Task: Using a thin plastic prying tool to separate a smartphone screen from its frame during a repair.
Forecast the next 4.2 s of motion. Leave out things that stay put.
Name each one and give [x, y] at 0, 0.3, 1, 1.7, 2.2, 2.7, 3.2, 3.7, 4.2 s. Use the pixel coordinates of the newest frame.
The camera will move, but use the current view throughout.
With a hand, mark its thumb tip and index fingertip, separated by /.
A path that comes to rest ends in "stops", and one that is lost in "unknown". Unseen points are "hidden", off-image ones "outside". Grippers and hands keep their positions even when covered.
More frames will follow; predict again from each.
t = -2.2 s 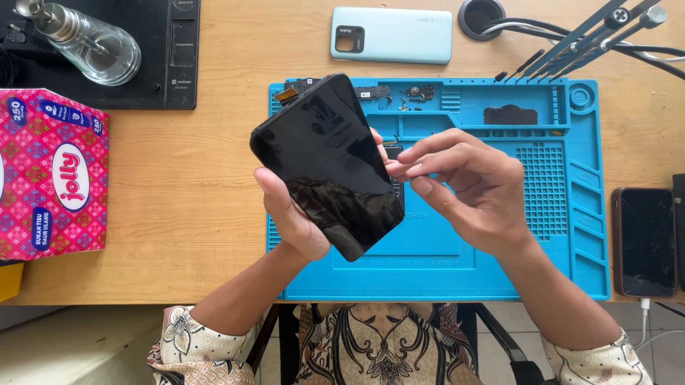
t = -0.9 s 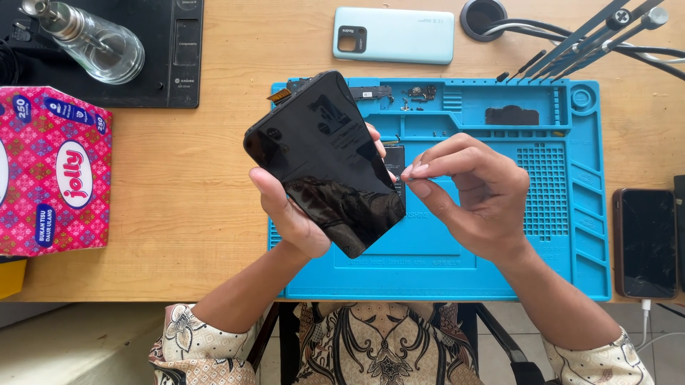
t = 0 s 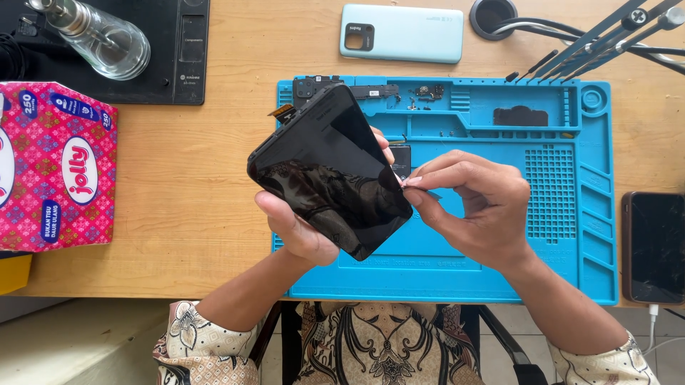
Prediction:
black smartphone screen and frame: [330, 168] [329, 169] [348, 172] [340, 176] [339, 171] [349, 172] [335, 176] [332, 177] [361, 184]
thin silver razor blade: [405, 182] [404, 183] [406, 177] [404, 179] [405, 174] [409, 175] [410, 181] [413, 184] [422, 176]
left hand: [259, 197]/[361, 131] [259, 201]/[357, 131] [294, 208]/[388, 152] [279, 227]/[376, 147] [281, 213]/[373, 142] [290, 207]/[384, 147] [263, 205]/[365, 136] [262, 216]/[365, 144] [300, 207]/[394, 153]
right hand: [404, 194]/[414, 188] [404, 193]/[414, 189] [404, 186]/[417, 188] [403, 190]/[415, 181] [403, 186]/[414, 182] [408, 185]/[419, 182] [414, 196]/[416, 180] [408, 191]/[420, 191] [417, 187]/[430, 182]

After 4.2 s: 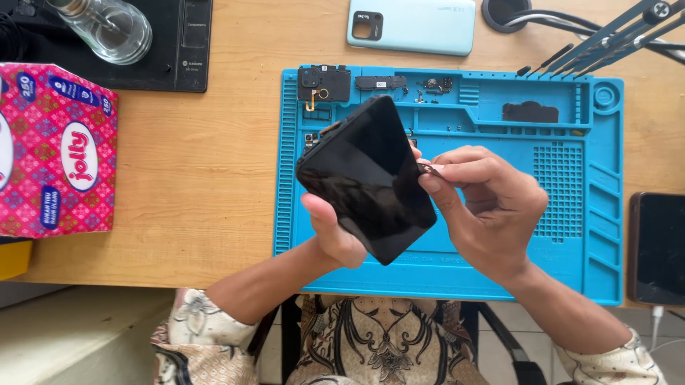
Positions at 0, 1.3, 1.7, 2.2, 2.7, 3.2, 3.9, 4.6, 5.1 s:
black smartphone screen and frame: [367, 176] [377, 161] [379, 162] [380, 161] [387, 151] [379, 146] [459, 84] [413, 115] [417, 116]
thin silver razor blade: [429, 170] [432, 153] [434, 154] [437, 153] [446, 149] [430, 159] [490, 125] [439, 145] [438, 147]
left hand: [304, 199]/[402, 146] [311, 143]/[423, 154] [311, 141]/[428, 156] [314, 135]/[430, 149] [324, 117]/[420, 111] [331, 95]/[396, 94] [348, 104]/[343, 71] [429, 156]/[398, 76] [425, 157]/[400, 86]
right hand: [424, 181]/[438, 177] [429, 167]/[435, 162] [433, 166]/[435, 164] [434, 166]/[436, 163] [441, 155]/[444, 155] [426, 161]/[428, 149] [497, 119]/[495, 93] [444, 141]/[446, 119] [444, 142]/[444, 121]

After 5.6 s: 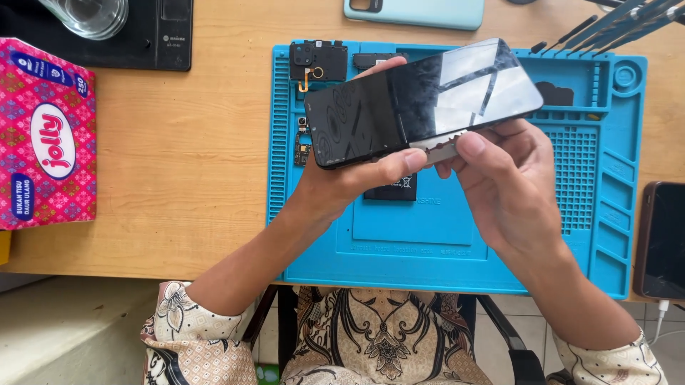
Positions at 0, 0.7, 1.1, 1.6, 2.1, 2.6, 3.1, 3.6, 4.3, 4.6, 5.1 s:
black smartphone screen and frame: [422, 104] [424, 110] [412, 95] [415, 97] [417, 100] [416, 102] [413, 106] [411, 109] [418, 122] [415, 125] [413, 127]
thin silver razor blade: [440, 145] [449, 152] [431, 134] [432, 135] [433, 140] [434, 143] [442, 152] [437, 162] [442, 167] [446, 167] [434, 167]
flat black prying tool: [554, 95] [554, 95] [554, 95] [554, 95] [554, 95] [559, 92] [555, 173] [470, 156] [463, 146] [458, 141] [443, 141]
left hand: [418, 155]/[401, 67] [416, 163]/[403, 74] [400, 145]/[391, 63] [404, 144]/[395, 66] [404, 152]/[396, 64] [408, 154]/[402, 64] [412, 160]/[391, 64] [422, 172]/[386, 59] [427, 171]/[408, 84] [423, 173]/[411, 86] [417, 165]/[409, 92]
right hand: [465, 140]/[458, 128] [474, 146]/[457, 147] [498, 130]/[515, 123] [555, 99]/[571, 67] [552, 96]/[552, 83] [556, 98]/[565, 86] [610, 205]/[600, 188] [518, 202]/[511, 175] [477, 167]/[479, 159] [493, 163]/[486, 154] [489, 161]/[477, 170]

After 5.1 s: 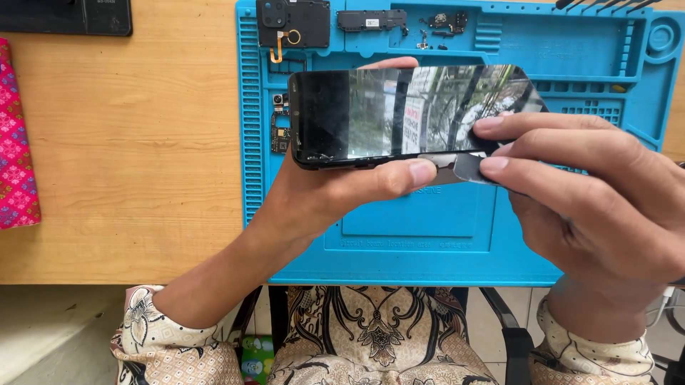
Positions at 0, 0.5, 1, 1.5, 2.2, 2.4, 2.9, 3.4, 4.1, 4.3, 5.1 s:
black smartphone screen and frame: [415, 115] [411, 122] [402, 113] [398, 80] [407, 100] [391, 88] [406, 98] [405, 93] [441, 83] [463, 78] [414, 78]
thin silver razor blade: [441, 168] [443, 179] [432, 162] [452, 143] [469, 153] [462, 135] [482, 133] [477, 107] [502, 96] [541, 72] [475, 103]
flat black prying tool: [476, 169] [475, 177] [453, 172] [610, 160] [493, 188] [516, 184] [484, 184] [465, 184] [525, 139] [542, 125] [512, 99]
left hand: [421, 170]/[409, 66] [430, 181]/[411, 69] [423, 169]/[407, 68] [414, 157]/[352, 17] [442, 151]/[320, 29] [433, 154]/[345, 104] [389, 98]/[359, 130] [347, 37]/[391, 100] [418, 190]/[387, 68] [381, 177]/[396, 68] [317, 74]/[442, 78]
right hand: [510, 158]/[495, 171] [511, 169]/[499, 171] [482, 171]/[468, 169] [621, 192]/[585, 197] [491, 168]/[504, 205] [512, 168]/[522, 203] [484, 164]/[493, 204] [464, 165]/[459, 194] [500, 114]/[484, 156] [502, 99]/[507, 156] [509, 78]/[546, 131]

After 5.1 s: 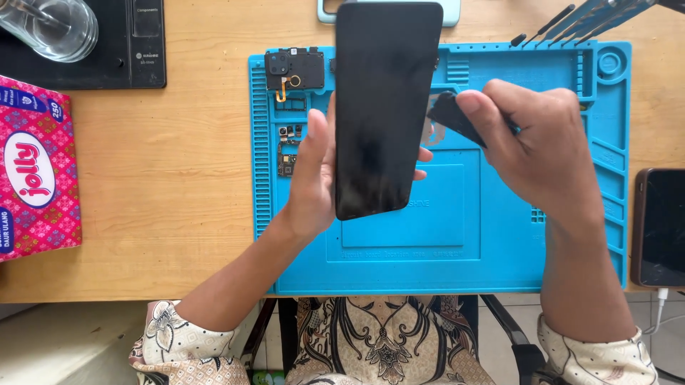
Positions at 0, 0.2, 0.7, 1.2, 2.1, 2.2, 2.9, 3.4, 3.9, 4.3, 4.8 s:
black smartphone screen and frame: [383, 107] [364, 99] [357, 106] [369, 125] [382, 136] [383, 138] [391, 147] [412, 171] [379, 203] [369, 207] [370, 204]
thin silver razor blade: [432, 123] [418, 100] [418, 114] [423, 126] [434, 133] [436, 131] [454, 122] [474, 107] [416, 136] [416, 148] [413, 143]
flat black prying tool: [460, 118] [441, 124] [452, 164] [452, 164] [452, 164] [452, 164] [452, 164] [452, 164] hidden hidden hidden
left hand: [306, 108]/[408, 106] [315, 97]/[401, 103] [303, 98]/[396, 97] [316, 120]/[381, 105] [327, 127]/[422, 151] [329, 129]/[422, 155] [342, 129]/[425, 160] [355, 153]/[351, 39] [299, 167]/[388, 116] [276, 165]/[380, 118] [281, 149]/[385, 124]
right hand: [463, 103]/[501, 143] [449, 114]/[482, 151] [444, 145]/[450, 116] [425, 126]/[433, 128] [434, 120]/[440, 124] [437, 117]/[443, 121] [459, 102]/[464, 110] [474, 116]/[473, 114] [421, 149]/[418, 147] [419, 161]/[412, 156] [418, 155]/[413, 152]

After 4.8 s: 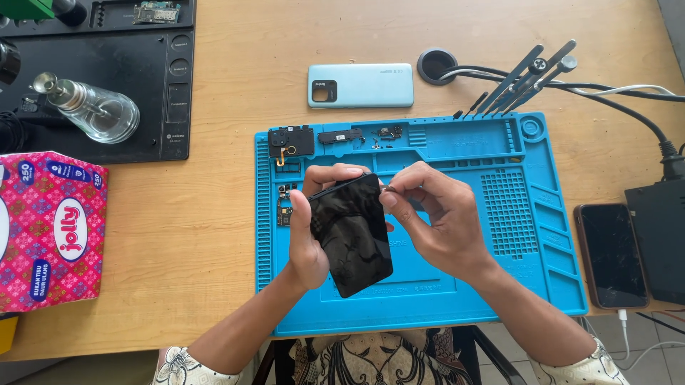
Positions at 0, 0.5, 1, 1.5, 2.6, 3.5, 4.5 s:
black smartphone screen and frame: [351, 233] [352, 232] [352, 234] [344, 234] [351, 234] [345, 239] [350, 252]
thin silver razor blade: [383, 189] [385, 185] [389, 182] [392, 186] [393, 180] [402, 190] [404, 204]
left hand: [285, 195]/[359, 175] [289, 187]/[355, 179] [302, 179]/[358, 182] [278, 186]/[352, 178] [299, 183]/[362, 186] [302, 184]/[371, 190] [324, 183]/[382, 179]
right hand: [388, 198]/[384, 196] [389, 191]/[385, 190] [390, 190]/[391, 188] [390, 197]/[390, 189] [396, 186]/[393, 186] [408, 195]/[408, 189] [407, 202]/[397, 189]

